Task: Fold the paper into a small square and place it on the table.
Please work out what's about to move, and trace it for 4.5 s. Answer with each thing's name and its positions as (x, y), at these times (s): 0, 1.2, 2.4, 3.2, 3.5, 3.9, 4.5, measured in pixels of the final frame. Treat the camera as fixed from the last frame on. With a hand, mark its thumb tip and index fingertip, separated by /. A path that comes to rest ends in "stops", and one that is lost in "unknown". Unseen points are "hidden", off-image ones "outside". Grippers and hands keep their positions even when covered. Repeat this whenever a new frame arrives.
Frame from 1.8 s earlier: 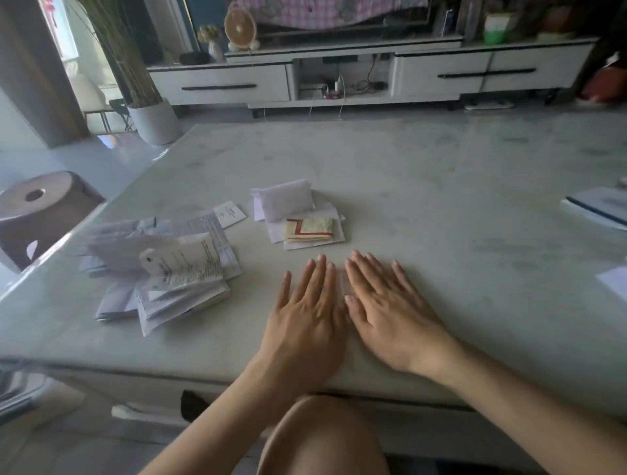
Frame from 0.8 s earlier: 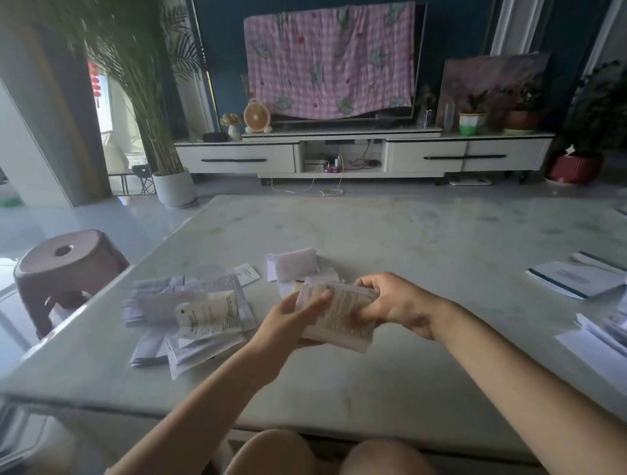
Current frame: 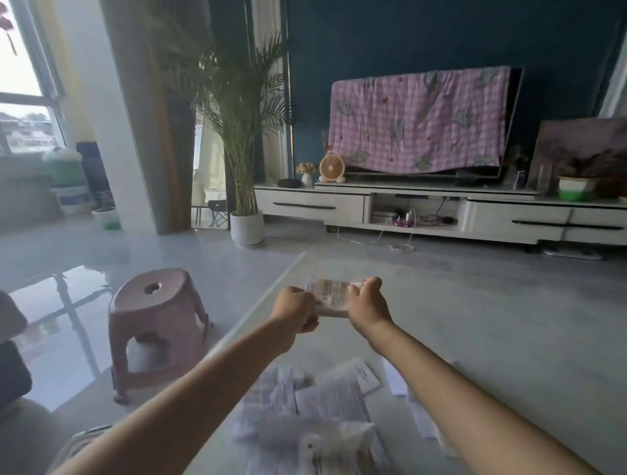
stack of folded papers: (332, 297) (318, 295) stops
cream printed paper slip: (336, 452) (336, 452) (305, 370) (320, 386) (367, 388) (390, 393) (377, 418)
folded printed leaflet: outside outside outside (423, 445) (407, 376) (393, 361) (391, 376)
left hand: (309, 297)/(316, 304) (302, 286)/(305, 286) (319, 356)/(333, 347) (316, 373)/(332, 364) (357, 359)/(383, 369) (398, 388)/(344, 336) (384, 408)/(390, 409)
right hand: (356, 284)/(361, 290) (327, 301)/(326, 302) (342, 414)/(340, 404) (430, 446)/(415, 436) (402, 384)/(400, 381) (394, 404)/(393, 373) (467, 413)/(460, 386)

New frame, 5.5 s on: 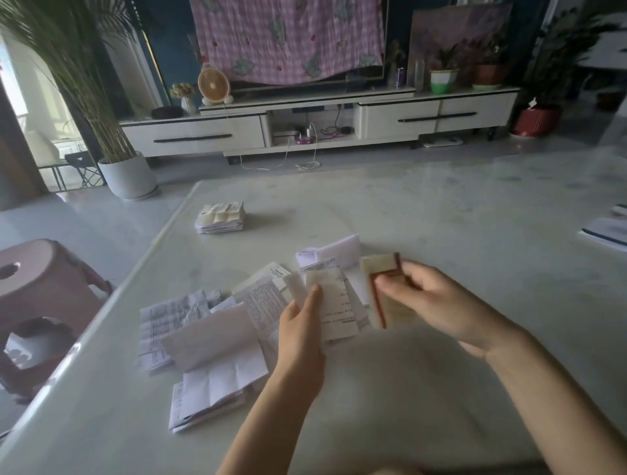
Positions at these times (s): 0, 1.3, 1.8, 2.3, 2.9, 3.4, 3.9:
cream printed paper slip: (331, 305) (290, 285) hidden hidden hidden hidden hidden
yellow leaflet with red stripe: (388, 290) (314, 315) (312, 306) (315, 301) (324, 305) (323, 312) (304, 308)
folded white paper: hidden (383, 266) (348, 272) (357, 280) (333, 270) (334, 280) (320, 282)
left hand: (321, 283)/(337, 285) (309, 293)/(312, 287) (305, 284)/(318, 280) (311, 280)/(330, 278) (315, 283)/(323, 280) (322, 304)/(318, 300) (300, 299)/(306, 292)
right hand: (373, 274)/(362, 276) (381, 260)/(390, 259) (346, 270)/(378, 287) (358, 270)/(387, 284) (340, 289)/(329, 269) (359, 273)/(352, 244) (360, 272)/(369, 235)

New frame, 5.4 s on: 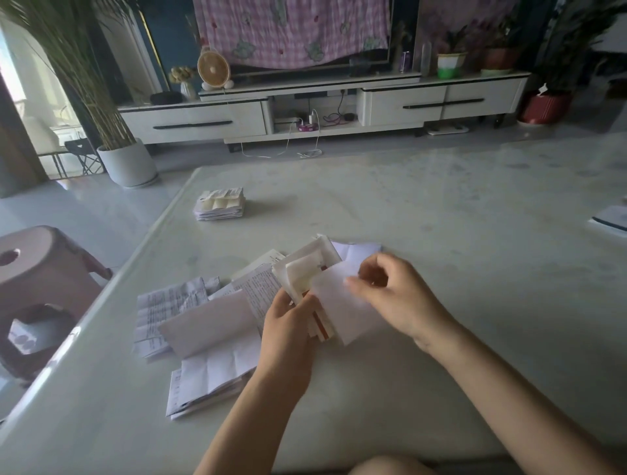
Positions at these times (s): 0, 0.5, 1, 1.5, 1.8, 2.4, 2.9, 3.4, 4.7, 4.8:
yellow leaflet with red stripe: (310, 289) (330, 296) (303, 299) (307, 288) (312, 284) (347, 282) (319, 304) (384, 327) (381, 313) (382, 315)
folded white paper: (348, 301) (349, 269) (318, 277) (322, 265) (328, 261) hidden hidden hidden hidden hidden
folded white paper: (357, 253) (357, 253) (357, 253) (347, 254) (330, 244) hidden hidden hidden hidden hidden
left hand: (325, 291)/(328, 281) (329, 282)/(345, 274) (298, 287)/(304, 282) (302, 274)/(310, 270) (304, 268)/(290, 258) (344, 280)/(332, 286) (315, 276)/(322, 271) (371, 325)/(376, 313) (377, 298)/(338, 247) (375, 296)/(348, 261)
right hand: (344, 278)/(358, 278) (338, 255)/(351, 254) (349, 233)/(351, 232) (342, 257)/(344, 261) (336, 255)/(318, 279) (357, 284)/(361, 273) (325, 289)/(336, 276) (379, 297)/(375, 280) (387, 296)/(388, 287) (382, 297)/(393, 292)

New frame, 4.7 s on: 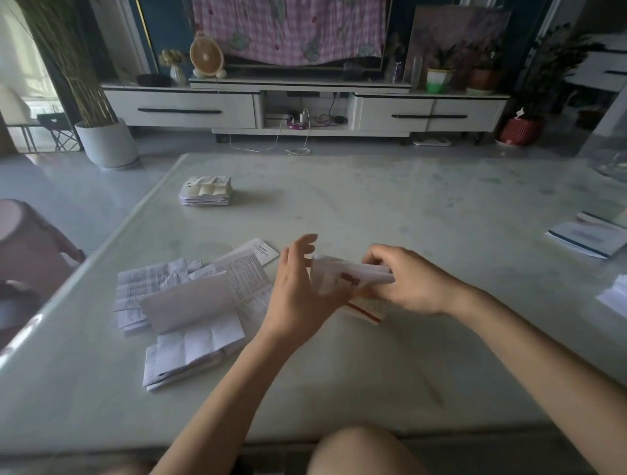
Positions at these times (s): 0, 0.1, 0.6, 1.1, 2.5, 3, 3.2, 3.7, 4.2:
yellow leaflet with red stripe: (357, 299) (357, 300) (362, 279) (274, 223) (201, 184) (193, 177) stops
small white booklet with diagram: (255, 252) (255, 252) (255, 252) (255, 252) (255, 252) (255, 252) (255, 253) (277, 248) (154, 240)
left hand: (354, 287)/(321, 238) (352, 285)/(329, 251) (350, 264)/(320, 237) (255, 205)/(251, 205) (179, 167)/(178, 177) (173, 194)/(179, 185) (180, 212)/(192, 203) (214, 228)/(222, 214) (156, 221)/(184, 213)
right hand: (363, 285)/(364, 277) (359, 286)/(368, 281) (363, 290)/(369, 274) (282, 218)/(291, 211) (215, 166)/(225, 171) (249, 256)/(232, 238) (262, 256)/(262, 240) (273, 270)/(301, 242) (171, 228)/(180, 252)

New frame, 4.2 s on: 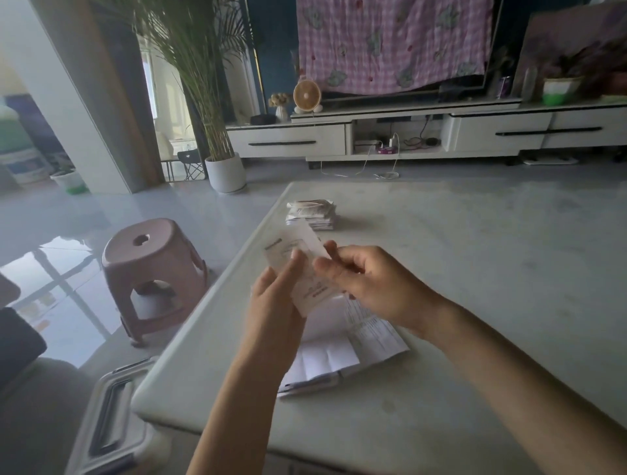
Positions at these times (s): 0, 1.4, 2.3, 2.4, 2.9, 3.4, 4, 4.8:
small white booklet with diagram: (303, 266) (270, 288) (271, 288) (277, 290) (303, 286) (309, 288) (320, 294) (271, 291)
large folded white sheet: (324, 343) (341, 295) (292, 271) (298, 272) hidden hidden hidden hidden
printed instruction sheet: (375, 336) (375, 336) (353, 326) (360, 320) (340, 262) (332, 270) hidden hidden
folded printed paper square: (306, 386) (306, 386) (306, 386) (306, 386) (306, 386) (306, 386) (306, 386) (333, 349)
left hand: (300, 248)/(320, 242) (266, 275)/(275, 263) (270, 275)/(281, 266) (274, 277)/(285, 267) (303, 267)/(332, 260) (307, 272)/(280, 263) (324, 277)/(329, 268) (269, 278)/(274, 267)
right hand: (313, 256)/(314, 277) (352, 288)/(367, 283) (339, 317)/(349, 295) (353, 300)/(363, 292) (360, 285)/(339, 261) (350, 294)/(340, 253) (334, 290)/(330, 270) (325, 340)/(334, 343)

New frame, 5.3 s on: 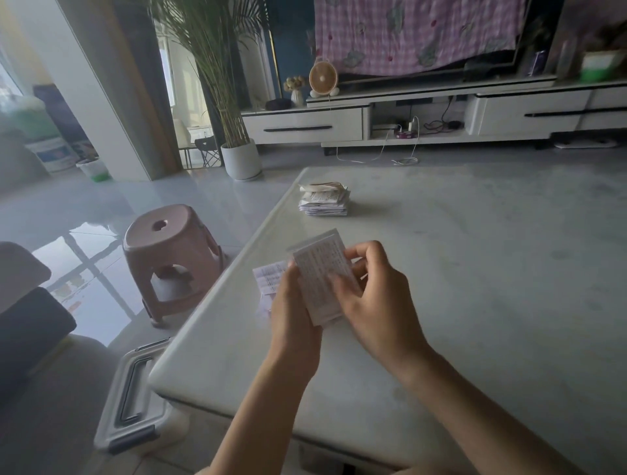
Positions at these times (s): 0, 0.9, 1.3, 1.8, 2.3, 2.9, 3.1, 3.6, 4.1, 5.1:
folded printed paper square: (323, 277) (276, 270) (211, 283) (240, 282) (276, 277) (217, 279) (237, 277) (269, 271) (275, 273) (231, 272)
creased printed paper: (269, 278) (282, 286) (286, 288) (330, 270) (307, 258) (244, 256) (266, 255) hidden hidden hidden
folded white paper: hidden hidden hidden (296, 276) (306, 279) (314, 281) (323, 276) (314, 247) (311, 257) (266, 257)
small folded printed paper: hidden hidden (275, 305) (275, 305) (275, 305) (275, 305) (275, 305) (275, 305) (286, 298) (298, 290)
left hand: (303, 264)/(332, 259) (286, 265)/(278, 263) (219, 272)/(217, 262) (249, 268)/(256, 258) (288, 262)/(292, 255) (223, 269)/(226, 255) (243, 264)/(249, 255) (267, 262)/(275, 251) (271, 260)/(283, 248) (234, 263)/(240, 258)
right hand: (329, 268)/(341, 251) (366, 249)/(363, 249) (286, 293)/(313, 283) (346, 262)/(349, 265) (309, 250)/(299, 256) (296, 288)/(337, 255) (324, 262)/(339, 258) (319, 224)/(324, 208) (300, 237)/(297, 209) (294, 293)/(315, 280)

